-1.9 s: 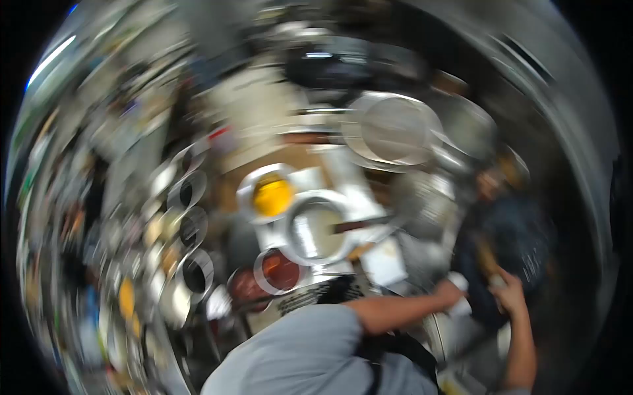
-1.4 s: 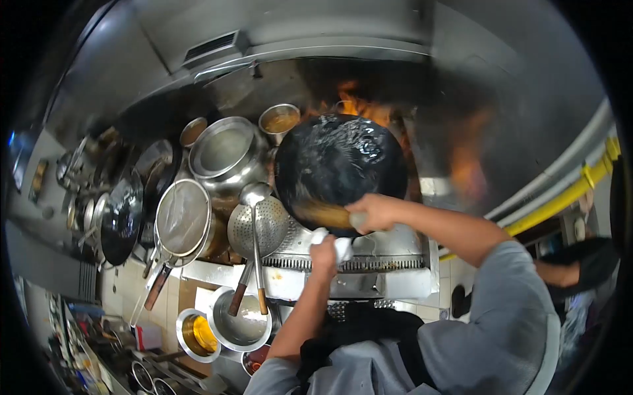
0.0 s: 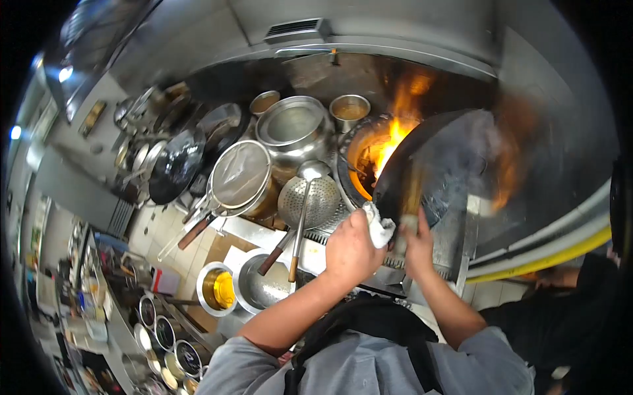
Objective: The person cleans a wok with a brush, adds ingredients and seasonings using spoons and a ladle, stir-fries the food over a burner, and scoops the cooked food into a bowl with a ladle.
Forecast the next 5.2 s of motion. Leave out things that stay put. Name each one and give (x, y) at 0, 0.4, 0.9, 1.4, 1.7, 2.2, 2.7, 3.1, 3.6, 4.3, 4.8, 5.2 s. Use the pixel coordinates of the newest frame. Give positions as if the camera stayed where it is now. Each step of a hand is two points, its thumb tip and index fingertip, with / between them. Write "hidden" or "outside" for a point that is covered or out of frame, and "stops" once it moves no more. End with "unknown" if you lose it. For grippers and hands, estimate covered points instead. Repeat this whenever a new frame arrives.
large black wok: (435, 178) (382, 178) (396, 170) (395, 169) (395, 169) (395, 169) (395, 169) (395, 169) (395, 169) (395, 169) hidden hidden
bamboo wok brush: (410, 205) (428, 106) (411, 145) (402, 156) (432, 143) (439, 133) (454, 120) (384, 198) (452, 242) hidden hidden hidden
white cloth: (378, 226) (346, 231) (377, 226) (374, 232) (327, 259) (326, 257) (328, 258) (328, 258) (328, 258) (328, 258) hidden hidden
left hand: (379, 239)/(359, 217) (351, 222)/(345, 221) (375, 217)/(375, 219) (379, 216)/(379, 226) (341, 250)/(330, 246) (336, 255)/(306, 233) (318, 273)/(311, 264) (320, 279)/(323, 264) (295, 291)/(300, 279) outside outside outside
right hand: (413, 219)/(422, 204) (452, 151)/(457, 130) (411, 145)/(416, 137) (410, 170)/(412, 165) (434, 165)/(437, 154) (436, 156)/(440, 152) (452, 143)/(459, 137) (405, 204)/(407, 190) (435, 275)/(457, 264) (364, 314)/(350, 297) (346, 353)/(331, 343) (337, 379)/(326, 369)

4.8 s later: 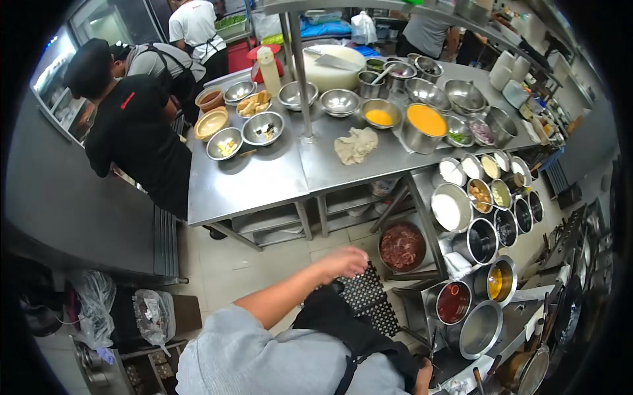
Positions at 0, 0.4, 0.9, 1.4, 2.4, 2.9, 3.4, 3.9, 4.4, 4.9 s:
beige rag: (356, 145) (356, 145) (356, 145) (283, 157) (330, 174) (350, 134) stops
steel bowl for dried spices: (263, 128) (263, 128) (263, 128) (263, 128) (263, 128) (263, 128) (257, 136) (270, 167) stops
steel bowl for ginger and scallion: (225, 144) (225, 144) (225, 144) (225, 144) (225, 144) (225, 144) (222, 156) (230, 186) stops
tan clay pot: (212, 123) (212, 123) (212, 123) (212, 123) (212, 123) (212, 123) (213, 125) (221, 148) stops
steel bowl of fried tofu: (254, 104) (254, 104) (254, 104) (254, 104) (254, 104) (254, 104) (251, 107) (259, 132) stops
left hand: (364, 258)/(365, 258) (253, 158)/(249, 154) (273, 168)/(264, 165) (292, 161)/(290, 147) (307, 161)/(304, 152) (211, 149)/(202, 133) (212, 142)/(214, 134) (219, 168)/(221, 159) (209, 162)/(197, 143) (305, 255)/(308, 246)
right hand: (410, 364)/(424, 358) (406, 343)/(416, 338) (404, 349)/(411, 344) (403, 332)/(408, 326) (344, 193)/(357, 178) (278, 119)/(278, 108) (261, 120)/(254, 117) (270, 144)/(267, 139) (290, 152)/(293, 137) (412, 340)/(413, 342)

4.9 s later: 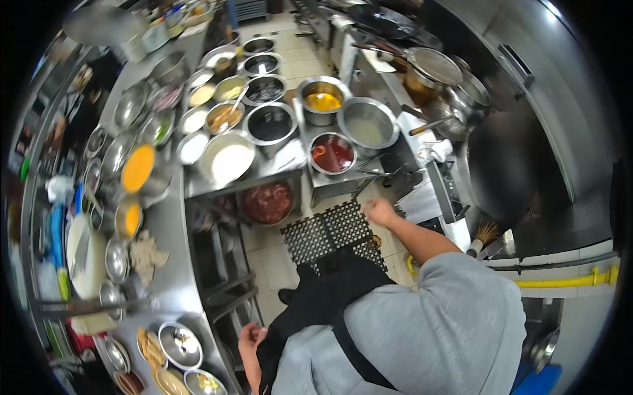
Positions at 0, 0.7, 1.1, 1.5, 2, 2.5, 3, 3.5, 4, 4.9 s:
steel bowl for dried spices: (181, 346) (181, 346) (181, 346) (181, 346) (181, 346) (181, 346) (181, 346) (181, 346) (180, 346) (498, 128)
long steel ladle: (443, 120) (468, 120) (361, 86) (342, 90) (428, 86) (526, 167) (518, 177) hidden hidden (531, 198)
left hand: (262, 328)/(254, 323) (342, 222)/(331, 214) (339, 164)/(334, 159) (329, 153)/(326, 147) (389, 190)/(389, 183) (426, 253)/(427, 249) (383, 233)/(374, 233) (241, 362)/(253, 354) (198, 357)/(210, 348) (490, 120)/(484, 119)
right hand: (364, 209)/(367, 206) (443, 161)/(445, 161) (383, 136)/(383, 128) (351, 114)/(354, 115) (438, 125)/(434, 124) (530, 209)/(523, 205) (508, 215)/(515, 205) (479, 202)/(481, 197) (452, 183)/(455, 181) (512, 239)/(514, 235)

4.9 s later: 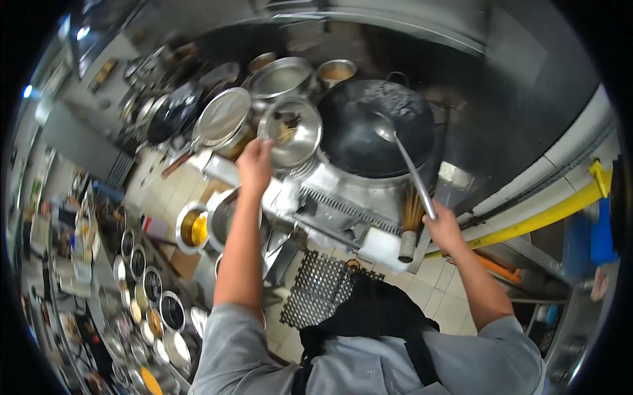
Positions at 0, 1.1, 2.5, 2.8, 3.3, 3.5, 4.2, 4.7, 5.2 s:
steel bowl for dried spices: (290, 132) (273, 272) outside outside outside outside outside hidden hidden
steel bowl for ginger and scallion: hidden hidden outside outside (337, 116) (345, 98) (246, 377) outside outside
long steel ladle: (404, 158) (387, 157) hidden (387, 141) (411, 151) (421, 141) (238, 194) (132, 274) (119, 265)
left hand: (266, 147)/(264, 151) (245, 293)/(247, 296) outside outside (333, 126)/(330, 130) (347, 112)/(344, 110) (245, 390)/(247, 388) outside outside
right hand: (428, 216)/(430, 205) (401, 188)/(407, 192) (326, 179)/(330, 189) (402, 172)/(394, 171) (442, 217)/(445, 194) (448, 210)/(451, 186) (311, 231)/(297, 212) (156, 284)/(155, 280) (134, 273)/(136, 273)

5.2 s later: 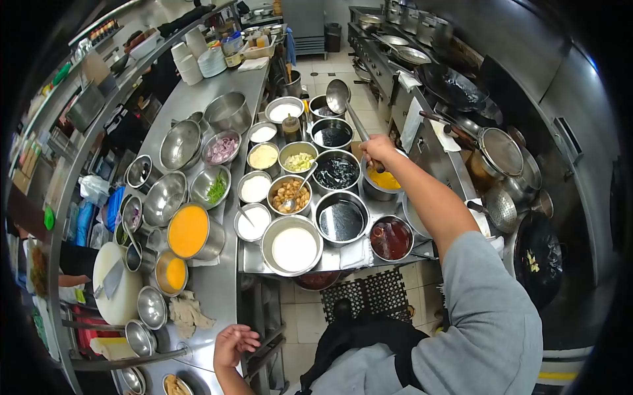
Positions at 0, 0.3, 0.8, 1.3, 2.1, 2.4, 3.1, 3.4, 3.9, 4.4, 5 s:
long steel ladle: (354, 118) (349, 120) (463, 142) (555, 278) (555, 267) (497, 244) (451, 242) (474, 253) (530, 290) (553, 293) (557, 289)
left hand: (236, 330)/(246, 328) (240, 327)/(247, 325) (330, 312)/(333, 308) (447, 322)/(443, 323) (414, 316)/(413, 317) (406, 296)/(402, 291) (374, 300)/(368, 289) (378, 303)/(372, 292) (408, 311)/(403, 299) (425, 326)/(419, 313) (434, 332)/(425, 318)
right hand: (361, 145)/(364, 148) (356, 142)/(360, 146) (486, 175)/(472, 170) (550, 305)/(547, 300) (537, 315)/(541, 301) (493, 297)/(493, 280) (448, 268)/(448, 270) (473, 279)/(474, 284) (533, 326)/(527, 320) (546, 313)/(545, 312) (539, 319)/(547, 312)

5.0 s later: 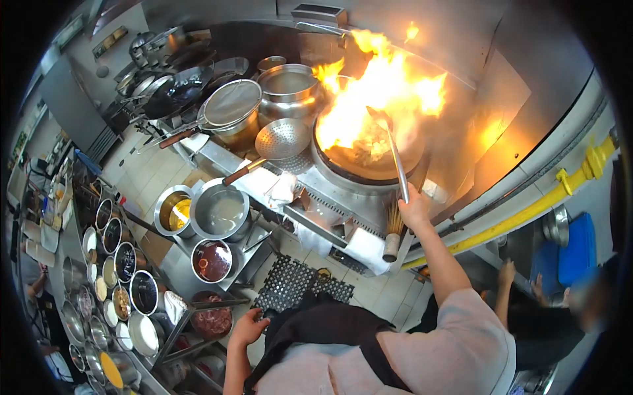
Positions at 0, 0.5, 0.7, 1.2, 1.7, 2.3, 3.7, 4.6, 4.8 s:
long steel ladle: (394, 153) (197, 197) (131, 247) (106, 260) (99, 256) (95, 258) (385, 153) (109, 248) (103, 256)
left hand: (269, 321)/(259, 312) (205, 335)/(202, 321) (178, 339)/(178, 323) (153, 347)/(155, 333) (148, 344)/(149, 332) (153, 349)/(154, 335) (233, 339)/(231, 321) (169, 344)/(169, 329) (159, 345)/(161, 332)
right hand: (402, 201)/(407, 183) (236, 262)/(231, 236) (169, 291)/(164, 272) (127, 281)/(127, 278) (121, 281)/(119, 277) (116, 282)/(116, 279) (383, 188)/(388, 189) (133, 269)/(134, 264) (126, 280)/(125, 268)

